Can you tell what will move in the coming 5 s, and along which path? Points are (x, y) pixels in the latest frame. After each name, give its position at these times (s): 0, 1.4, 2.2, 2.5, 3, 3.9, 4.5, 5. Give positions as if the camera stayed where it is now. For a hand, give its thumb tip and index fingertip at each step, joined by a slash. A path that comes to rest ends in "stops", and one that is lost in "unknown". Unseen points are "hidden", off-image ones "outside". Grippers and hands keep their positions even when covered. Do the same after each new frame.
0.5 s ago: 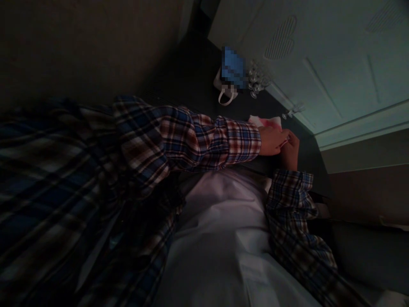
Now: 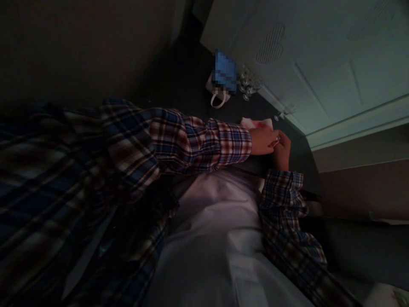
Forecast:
left hand: (273, 145)/(274, 138) (277, 136)/(271, 131) (276, 141)/(273, 137) (276, 141)/(273, 138) (276, 144)/(274, 138) stops

